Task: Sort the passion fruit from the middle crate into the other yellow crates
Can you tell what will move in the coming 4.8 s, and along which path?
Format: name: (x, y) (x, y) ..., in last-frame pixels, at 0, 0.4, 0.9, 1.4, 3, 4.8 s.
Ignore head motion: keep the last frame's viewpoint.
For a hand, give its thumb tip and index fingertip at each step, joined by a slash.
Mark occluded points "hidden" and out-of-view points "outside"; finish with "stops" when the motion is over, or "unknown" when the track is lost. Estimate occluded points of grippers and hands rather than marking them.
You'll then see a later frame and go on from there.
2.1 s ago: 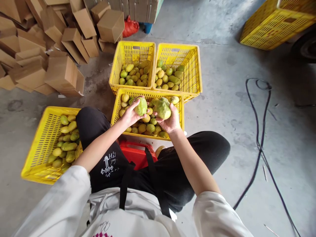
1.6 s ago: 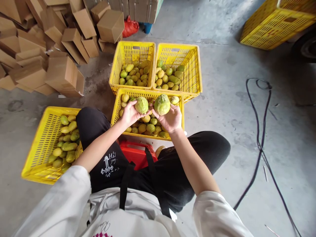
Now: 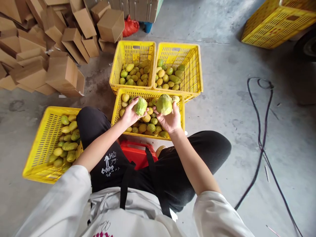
small green passion fruit: (140, 106) (140, 105) (139, 111) (139, 117) hidden hidden
large green passion fruit: (164, 105) (161, 105) (154, 118) (181, 83) hidden hidden
left hand: (138, 99)/(141, 99) (136, 99)/(143, 97) (140, 102)/(142, 105) (141, 110)/(141, 113) (137, 138)/(138, 134) (134, 137)/(140, 133)
right hand: (172, 99)/(162, 99) (170, 103)/(165, 95) (154, 111)/(151, 109) (171, 96)/(178, 86) (148, 142)/(145, 135) (149, 136)/(149, 133)

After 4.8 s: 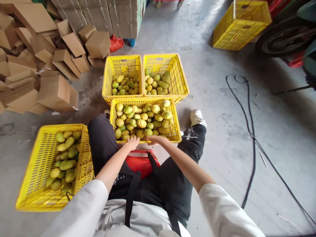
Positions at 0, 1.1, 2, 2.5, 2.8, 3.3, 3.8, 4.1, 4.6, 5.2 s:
yellow-green ridged passion fruit: hidden hidden (150, 119) (121, 137) (126, 142) (128, 139) (123, 138) (125, 140) (131, 135) (133, 137)
yellow ridged passion fruit: hidden (164, 131) (167, 132) (151, 138) (146, 137) (146, 143) (151, 131) (149, 135) (152, 134) (153, 136)
left hand: (133, 145)/(139, 140) (155, 124)/(159, 118) (150, 112)/(151, 115) (118, 128)/(127, 130) (120, 136)/(129, 135) (122, 135)/(131, 134) (119, 132)/(127, 132) (120, 135)/(129, 131) (124, 131)/(131, 127) (126, 134)/(132, 129)
right hand: (147, 142)/(147, 139) (162, 134)/(166, 127) (169, 131)/(164, 128) (157, 126)/(148, 129) (149, 120)/(141, 130) (150, 134)/(146, 135) (156, 129)/(146, 129) (153, 136)/(146, 133) (159, 131)/(150, 127) (161, 135)/(153, 127)

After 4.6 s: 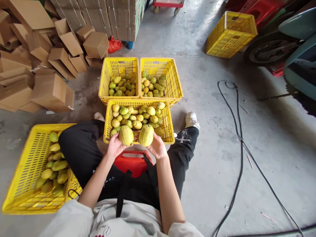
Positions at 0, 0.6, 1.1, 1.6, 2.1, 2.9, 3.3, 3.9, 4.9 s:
yellow ridged passion fruit: (146, 135) (147, 137) (146, 139) (146, 143) (148, 139) (149, 143) (146, 141) (146, 140) (144, 138)
right hand: (153, 132)/(145, 128) (155, 136)/(148, 129) (153, 135)/(145, 131) (149, 138)/(142, 132) (154, 138)/(146, 128) (155, 139)/(146, 129) (151, 135)/(143, 131) stops

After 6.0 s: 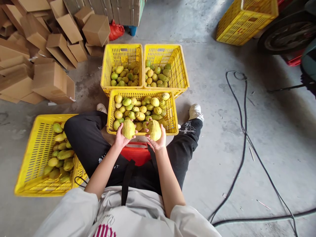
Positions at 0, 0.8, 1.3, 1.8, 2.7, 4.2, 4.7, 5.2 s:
right hand: (160, 123)/(152, 120) (158, 123)/(151, 121) (160, 123)/(151, 119) (156, 125)/(149, 121) (156, 127)/(148, 123) (156, 124)/(149, 120) (153, 125)/(146, 123) (157, 124)/(149, 121)

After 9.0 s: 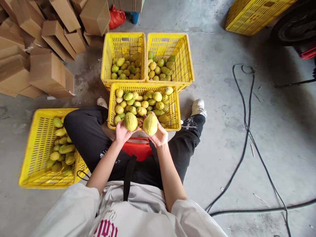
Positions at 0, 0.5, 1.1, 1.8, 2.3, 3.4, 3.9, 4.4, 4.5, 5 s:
yellow ridged passion fruit: (150, 124) (151, 124) (151, 126) (150, 126) (158, 123) (151, 126) (153, 127) (161, 125) (160, 127) (154, 129)
left hand: (123, 119)/(130, 115) (124, 118)/(133, 116) (125, 118)/(133, 114) (117, 116)/(128, 114) (122, 119)/(128, 113) (123, 119)/(131, 115) (122, 117)/(130, 115) (121, 116)/(129, 113) (120, 117)/(129, 113) (122, 119)/(129, 115)
right hand: (157, 124)/(152, 113) (157, 120)/(151, 112) (157, 120)/(152, 114) (158, 119)/(150, 115) (165, 118)/(161, 111) (156, 122)/(152, 115) (158, 120)/(150, 117) (166, 123)/(158, 115) (166, 124)/(159, 116) (160, 124)/(154, 118)

